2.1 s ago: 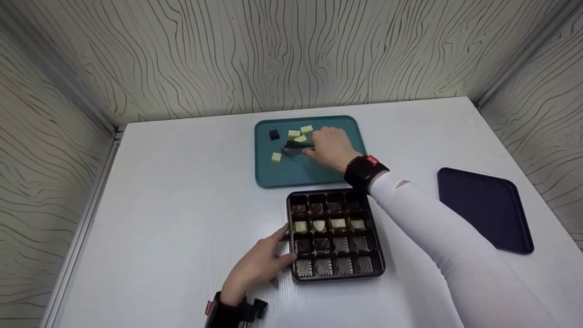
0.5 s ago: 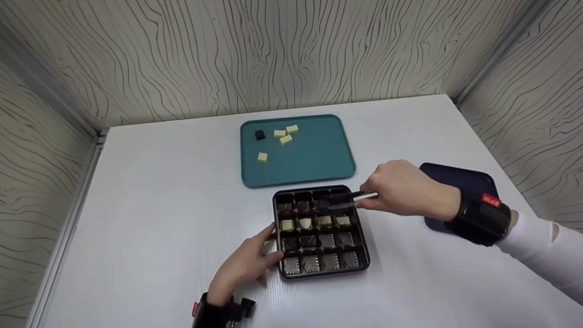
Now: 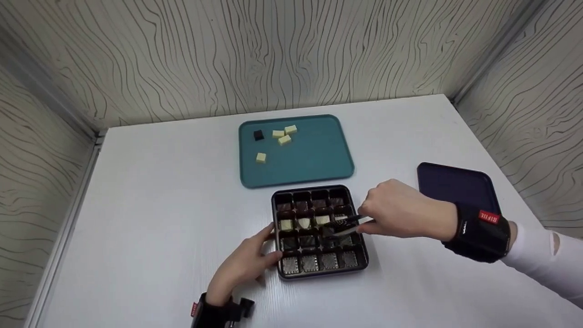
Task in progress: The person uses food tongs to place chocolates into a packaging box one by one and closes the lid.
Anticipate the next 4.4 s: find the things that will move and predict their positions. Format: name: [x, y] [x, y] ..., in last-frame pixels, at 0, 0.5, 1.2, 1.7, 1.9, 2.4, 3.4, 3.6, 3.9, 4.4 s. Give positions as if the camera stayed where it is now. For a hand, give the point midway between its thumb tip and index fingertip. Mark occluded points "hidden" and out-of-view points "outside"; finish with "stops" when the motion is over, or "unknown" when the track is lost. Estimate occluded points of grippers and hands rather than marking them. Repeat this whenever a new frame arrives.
metal food tongs: [352, 226] [342, 232] [336, 236] [341, 222] [342, 200] [315, 159] [274, 132] [271, 132] [269, 138] [263, 138]
right hand: [373, 237] [364, 239] [355, 240] [365, 229] [364, 212] [334, 173] [292, 142] [289, 143] [286, 147] [278, 148]

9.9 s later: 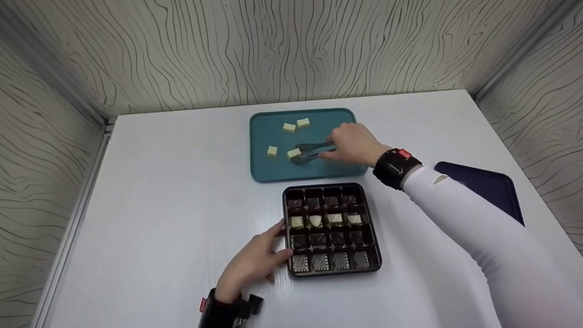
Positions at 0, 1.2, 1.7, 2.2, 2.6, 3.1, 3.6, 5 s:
metal food tongs: [318, 151] [316, 160] [335, 217] [328, 253] [322, 257] [306, 265] [302, 267] [345, 138]
white chocolate piece: [294, 153] [293, 162] [308, 221] [304, 259] [302, 264] stops
right hand: [333, 163] [339, 174] [365, 226] [358, 263] [348, 265] [323, 261] [316, 257] [362, 155]

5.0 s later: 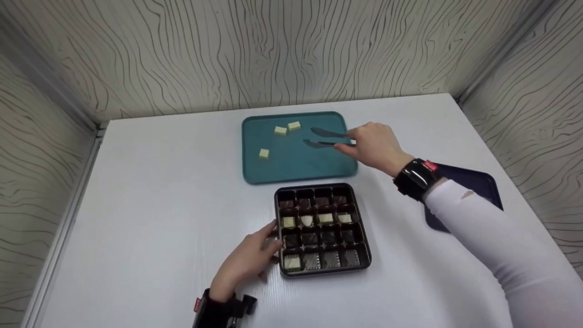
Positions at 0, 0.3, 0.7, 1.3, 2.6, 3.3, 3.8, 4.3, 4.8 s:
metal food tongs: [334, 139] [325, 129] [311, 124] [304, 128] [342, 240] [331, 252] [320, 259] [318, 259] [332, 242]
white chocolate piece: [294, 126] [294, 126] [294, 122] [288, 126] [316, 245] [313, 258] stops
right hand: [351, 156] [341, 144] [328, 138] [321, 137] [368, 250] [355, 259] [343, 260] [341, 261] [359, 249]

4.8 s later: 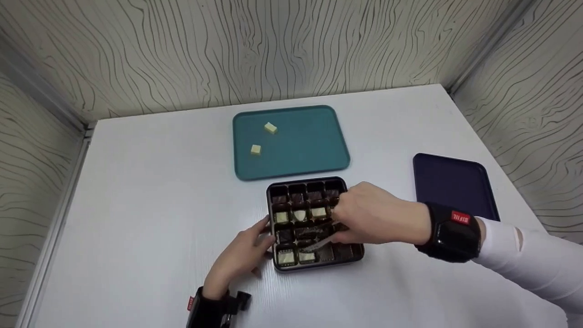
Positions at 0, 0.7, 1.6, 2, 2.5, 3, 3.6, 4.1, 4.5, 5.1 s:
metal food tongs: [324, 236] [319, 148] [285, 127] [291, 132] [324, 170] [353, 230] [354, 243] [343, 246] [335, 249] [345, 217]
white chocolate piece: [271, 128] [271, 128] [270, 125] [274, 131] [293, 169] [324, 232] [328, 248] [326, 251] stops
right hand: [351, 242] [335, 166] [303, 139] [310, 144] [339, 185] [378, 242] [377, 253] [369, 255] [360, 255] [362, 227]

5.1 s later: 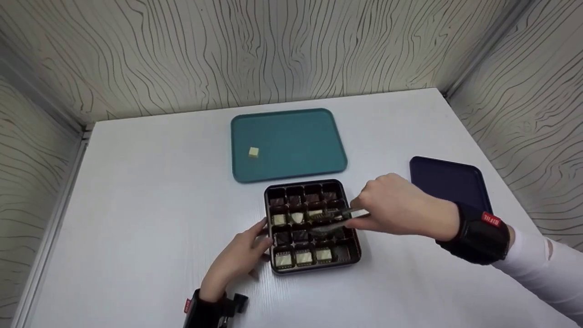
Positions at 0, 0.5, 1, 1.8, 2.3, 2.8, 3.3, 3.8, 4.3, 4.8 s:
metal food tongs: [343, 220] [297, 161] [270, 149] [293, 157] [362, 215] [373, 240] [368, 242] [355, 248] [368, 229] [376, 158]
white chocolate piece: [253, 151] [253, 151] [254, 150] [270, 158] [332, 215] [346, 244] [344, 249] stops
right hand: [359, 229] [315, 176] [287, 160] [313, 174] [387, 227] [398, 251] [389, 253] [379, 252] [389, 236] [388, 175]

